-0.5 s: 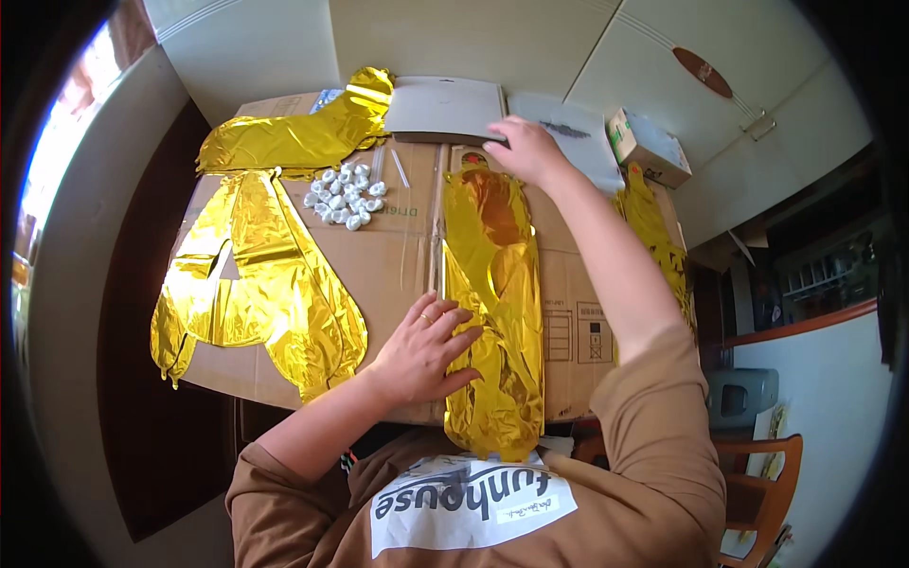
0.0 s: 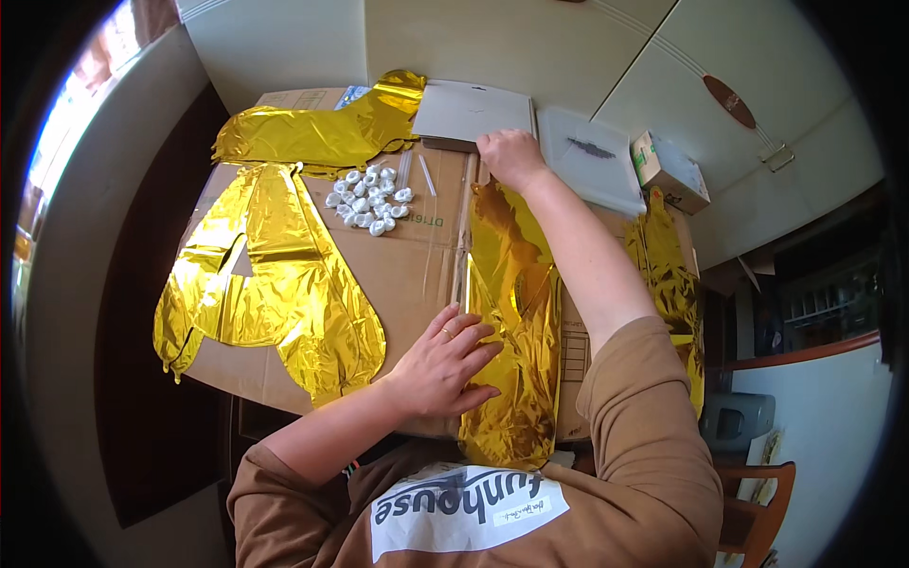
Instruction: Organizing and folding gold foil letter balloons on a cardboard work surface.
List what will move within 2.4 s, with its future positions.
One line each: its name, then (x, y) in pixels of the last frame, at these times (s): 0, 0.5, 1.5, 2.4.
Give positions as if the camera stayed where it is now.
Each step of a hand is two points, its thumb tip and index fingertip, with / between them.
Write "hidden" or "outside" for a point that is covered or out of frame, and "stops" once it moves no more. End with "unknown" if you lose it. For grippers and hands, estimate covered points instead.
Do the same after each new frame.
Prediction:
printed cardboard backing card: (474, 112) (475, 116) (461, 84) (560, 332)
left hand: (494, 390)/(499, 344) (412, 129)/(399, 131) (409, 78)/(407, 92) (530, 434)/(530, 424)
right hand: (491, 150)/(491, 147) (518, 155)/(514, 147) (513, 139)/(530, 128) (603, 405)/(613, 380)

